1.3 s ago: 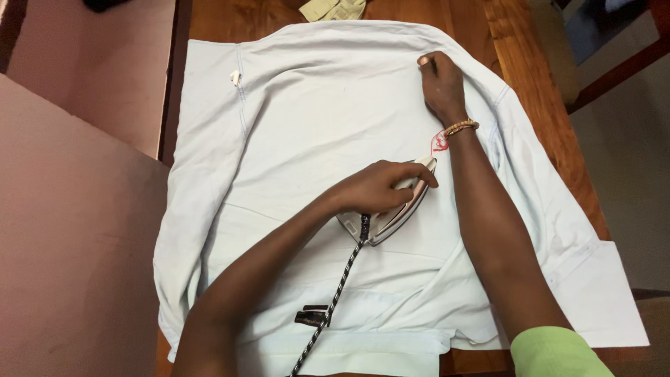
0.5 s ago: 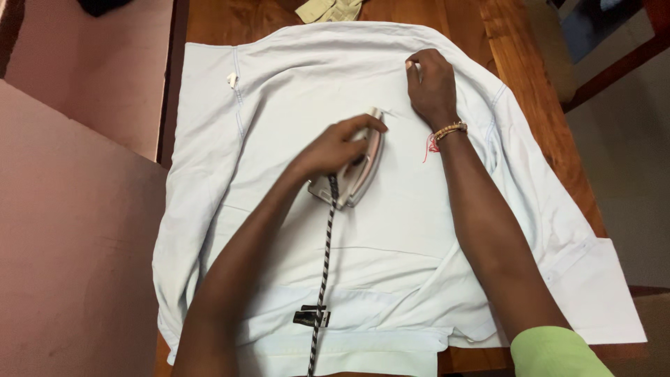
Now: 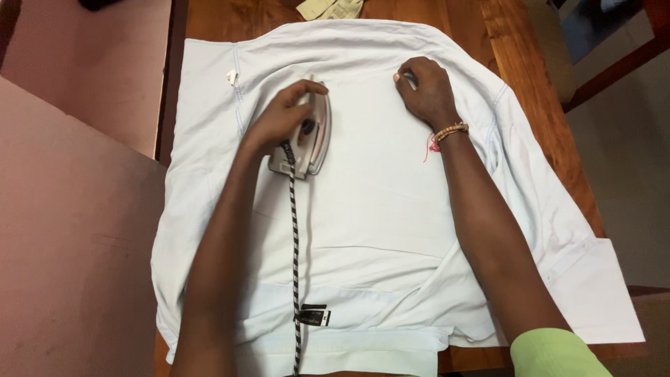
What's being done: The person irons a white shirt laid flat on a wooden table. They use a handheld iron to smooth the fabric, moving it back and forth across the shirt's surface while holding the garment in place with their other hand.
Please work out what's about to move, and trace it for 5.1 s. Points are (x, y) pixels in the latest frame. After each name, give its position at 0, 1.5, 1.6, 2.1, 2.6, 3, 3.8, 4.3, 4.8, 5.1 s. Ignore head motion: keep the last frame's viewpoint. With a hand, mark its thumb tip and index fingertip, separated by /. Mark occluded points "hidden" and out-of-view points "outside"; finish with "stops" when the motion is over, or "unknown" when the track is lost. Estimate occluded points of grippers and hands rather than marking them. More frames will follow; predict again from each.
white and chrome corded iron: (304, 132) (381, 199) (385, 204) (384, 193) (341, 148) (302, 129) (321, 152) (379, 225) (383, 208) (357, 184)
left hand: (309, 111)/(325, 94) (399, 183)/(424, 171) (406, 189)/(429, 179) (402, 174)/(421, 161) (354, 124)/(364, 108) (307, 102)/(310, 90) (332, 132)/(349, 82) (399, 223)/(439, 195) (399, 198)/(434, 158) (381, 167)/(385, 136)
right hand: (397, 77)/(403, 74) (411, 62)/(408, 65) (407, 64)/(406, 66) (398, 78)/(398, 68) stops

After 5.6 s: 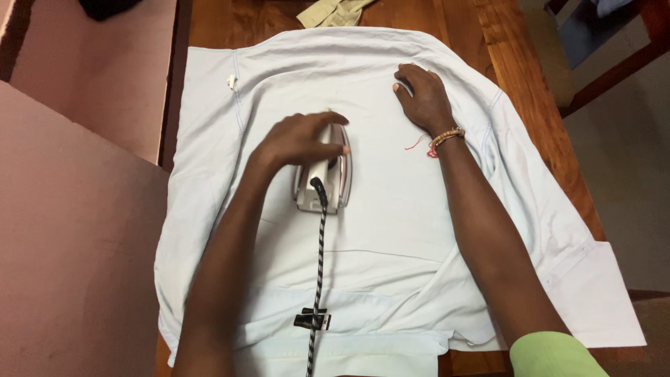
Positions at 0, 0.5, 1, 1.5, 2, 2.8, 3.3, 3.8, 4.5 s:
white and chrome corded iron: (322, 168) (291, 169) (276, 145) (348, 203) (376, 234) (330, 170) (293, 142) (355, 193) (386, 213)
left hand: (346, 155)/(341, 124) (305, 161)/(287, 149) (277, 119)/(280, 102) (360, 184)/(378, 163) (395, 222)/(416, 203) (344, 135)/(329, 128) (290, 106)/(290, 92) (369, 158)/(377, 147) (406, 180)/(397, 183)

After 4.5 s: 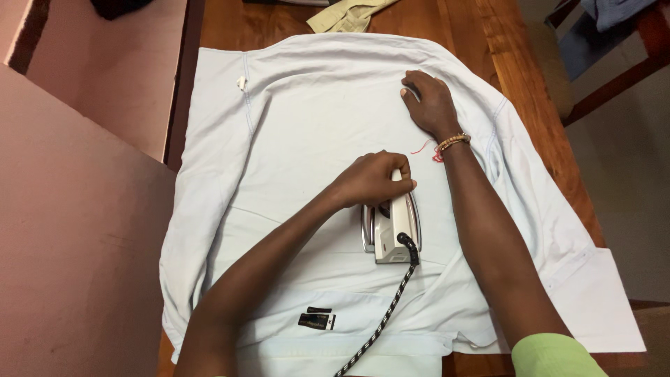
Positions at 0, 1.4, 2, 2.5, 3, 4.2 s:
white and chrome corded iron: (390, 217) (329, 148) (327, 186) (328, 257) (334, 204) (410, 106)
left hand: (411, 184)/(402, 187) (288, 105)/(283, 105) (274, 112)/(275, 103) (285, 117)/(272, 96) stops
right hand: (403, 93)/(406, 82) (319, 146)/(334, 115) (337, 184)/(316, 161) (350, 245)/(319, 246) (354, 201)/(329, 185) (428, 98)/(419, 73)

